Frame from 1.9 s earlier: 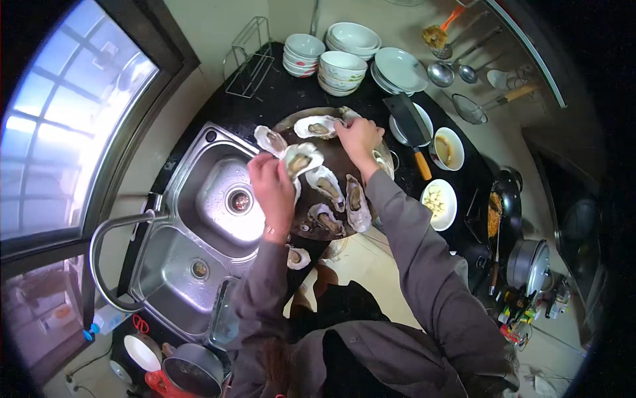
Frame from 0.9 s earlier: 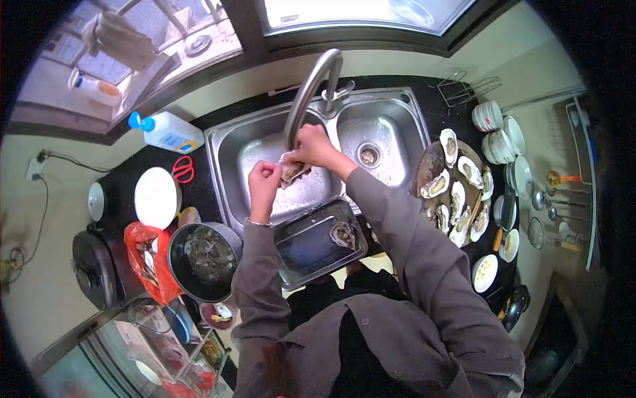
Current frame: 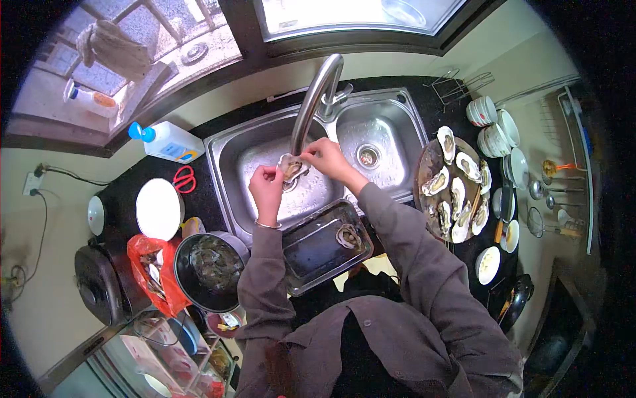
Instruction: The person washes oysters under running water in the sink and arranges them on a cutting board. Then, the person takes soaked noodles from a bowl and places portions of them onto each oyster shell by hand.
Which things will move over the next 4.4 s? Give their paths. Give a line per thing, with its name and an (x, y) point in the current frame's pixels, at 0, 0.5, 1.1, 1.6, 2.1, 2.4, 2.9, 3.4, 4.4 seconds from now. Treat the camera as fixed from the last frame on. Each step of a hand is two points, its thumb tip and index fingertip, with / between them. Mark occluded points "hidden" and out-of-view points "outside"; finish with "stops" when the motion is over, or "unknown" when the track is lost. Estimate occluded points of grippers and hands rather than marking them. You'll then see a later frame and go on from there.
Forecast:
small oyster on half shell: (291, 168) (290, 165) (293, 166) (298, 170) (301, 168) (302, 164) (293, 175) (358, 186) (463, 212)
left hand: (280, 168)/(276, 171) (279, 168)/(279, 171) (284, 166)/(284, 170) (289, 168)/(288, 172) (302, 165)/(295, 168) (300, 161)/(289, 164) (287, 170)/(280, 172) (282, 185)/(282, 187) (467, 208)/(465, 203)
right hand: (301, 157)/(306, 156) (302, 156)/(303, 152) (304, 158)/(306, 146) (306, 152)/(311, 150) (319, 145)/(322, 145) (350, 128)/(351, 123) (347, 94)/(352, 83) (356, 149)/(358, 132) (477, 224)/(474, 223)

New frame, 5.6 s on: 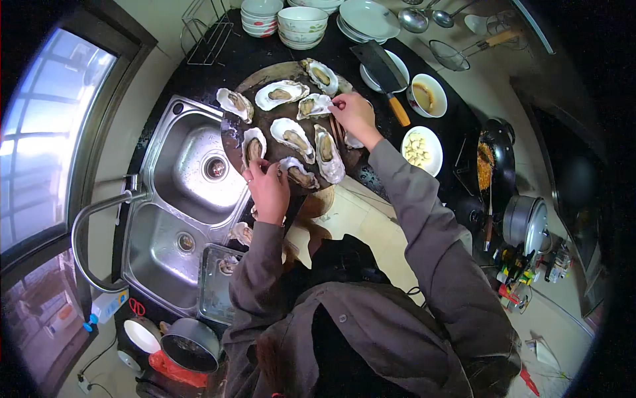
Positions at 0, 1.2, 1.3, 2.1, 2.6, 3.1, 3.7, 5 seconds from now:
long oyster on half shell: (328, 154) (328, 154) (328, 154) (311, 153) (268, 153) (336, 162) (329, 155) (329, 155)
left hand: (282, 174)/(278, 165) (285, 176)/(279, 171) (287, 175)/(280, 170) (307, 164)/(302, 163) (267, 157)/(265, 159) (306, 182)/(305, 179) (258, 206)/(258, 199) (212, 280)/(214, 271)
right hand: (333, 107)/(335, 103) (362, 158)/(362, 157) (350, 169)/(353, 170) (335, 174)/(342, 179) (291, 182)/(305, 187) (349, 182)/(353, 189) (360, 181)/(364, 175) outside

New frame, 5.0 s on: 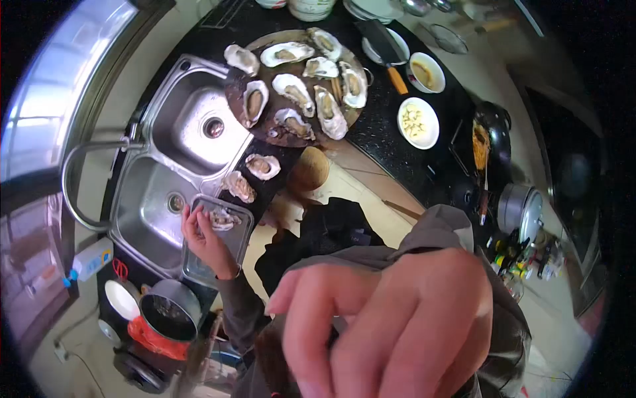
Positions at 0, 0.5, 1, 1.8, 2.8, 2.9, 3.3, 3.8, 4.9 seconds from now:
grey-edged oval oyster on half shell: (224, 218) (224, 218) (224, 218) (222, 220) (375, 137) (376, 134) (373, 129) stops
crumpled white tissue: hidden hidden (295, 192) (415, 161) (419, 166) stops
large white bowl of soaked noodles: (123, 298) (123, 298) (123, 298) (123, 298) (123, 298) (123, 298) (123, 298) (123, 298) (130, 287)
left hand: (199, 214)/(202, 206) (188, 243)/(189, 236) (204, 252)/(195, 249) (214, 226)/(211, 224) (363, 128)/(361, 125) (367, 124)/(365, 122) (371, 119)/(371, 110) (281, 104)/(292, 100) (127, 306)/(126, 309)
right hand: outside outside (308, 187)/(302, 185) (415, 175)/(417, 171) (388, 147)/(386, 146) (388, 145)/(387, 143) (380, 139)/(380, 140) (378, 135)/(385, 130) (133, 284)/(134, 279)

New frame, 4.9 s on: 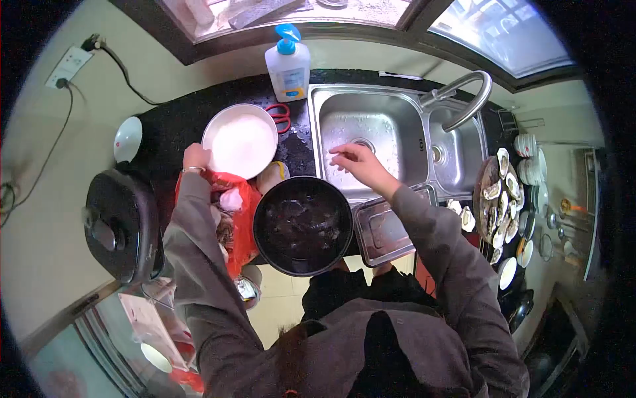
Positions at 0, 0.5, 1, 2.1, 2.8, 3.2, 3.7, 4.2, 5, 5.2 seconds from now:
large white bowl of soaked noodles: (240, 142) (264, 123) (441, 235) (490, 289) (494, 292) (498, 286) stops
bunch of translucent noodles: hidden hidden hidden (496, 297) (515, 299) (526, 301) (533, 313) (536, 310) (543, 306) (546, 311)
left hand: (209, 150)/(201, 151) (222, 124)/(218, 125) (414, 236)/(404, 244) (486, 282)/(482, 282) (491, 284)/(487, 285) (497, 276)/(494, 274) (517, 309)/(521, 303) (533, 306)/(533, 306) (537, 296)/(537, 298) (529, 308)/(530, 307)
right hand: (336, 159)/(332, 155) (417, 188)/(411, 179) (491, 294)/(491, 291) (499, 302)/(500, 302) (517, 308)/(517, 310) (528, 310)/(528, 310) (545, 320)/(544, 320) (538, 315)/(538, 313) (548, 313)/(547, 311) (555, 316)/(555, 313)

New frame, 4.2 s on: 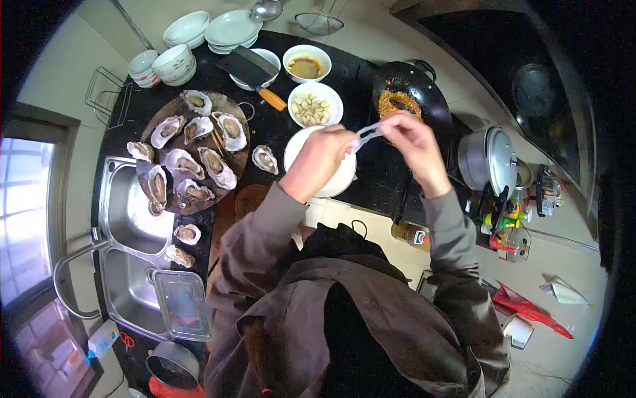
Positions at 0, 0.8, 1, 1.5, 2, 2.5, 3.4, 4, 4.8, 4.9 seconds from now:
grey-edged oval oyster on half shell: (264, 159) (264, 159) (264, 159) (264, 159) (264, 159) (264, 159) (264, 159) (271, 164) (245, 128) (231, 119)
bunch of translucent noodles: (368, 134) (362, 116) (382, 109) (372, 111) (348, 132) (391, 94) (320, 130) (334, 122) stops
left hand: (348, 144)/(353, 143) (332, 126)/(341, 120) (354, 150)/(361, 140) (350, 139)/(351, 138) (355, 99)/(358, 99) (349, 152)/(352, 149) (322, 108)/(325, 101) (267, 152)/(271, 144) (238, 141)/(237, 118) (224, 139)/(223, 117)
right hand: (386, 129)/(382, 128) (385, 112)/(377, 112) (406, 91)/(396, 88) (386, 100)/(377, 93) (355, 132)/(342, 127) (421, 90)/(405, 87) (330, 123)/(319, 119) (342, 121)/(334, 121) stops

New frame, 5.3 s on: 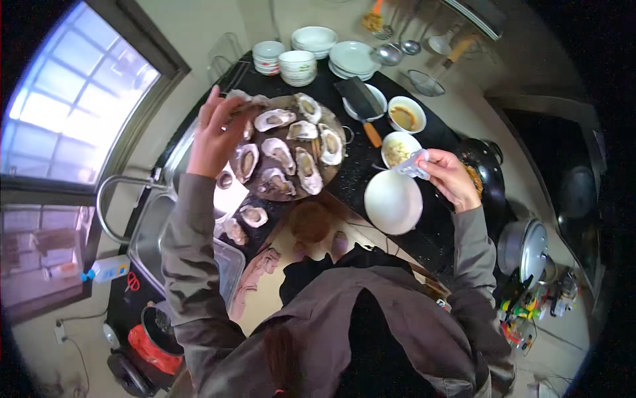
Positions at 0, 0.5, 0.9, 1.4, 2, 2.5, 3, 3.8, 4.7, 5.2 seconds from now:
grey-edged oval oyster on half shell: (248, 101) (127, 124) (246, 144) (407, 187) (413, 190) (411, 189) (412, 188) (417, 190) (418, 198) (412, 194)
bunch of translucent noodles: (413, 165) (400, 166) (424, 164) (449, 169) (416, 181) (417, 184) (410, 184) (419, 187) (413, 194) (409, 191)
left hand: (241, 126)/(251, 112) (129, 151)/(133, 131) (255, 159)/(237, 126) (400, 198)/(394, 154) (412, 201)/(407, 153) (413, 200)/(408, 155) (413, 200)/(410, 156) (415, 200)/(410, 159) (410, 209)/(409, 171) (409, 204)/(403, 168)
right hand: (421, 163)/(416, 162) (411, 162)/(405, 161) (433, 167)/(424, 162) (457, 179)/(448, 171) (419, 195)/(414, 189) (430, 198)/(425, 187) (425, 197)/(417, 185) (436, 186)/(431, 175) (418, 178)/(417, 178) (421, 203)/(423, 189)

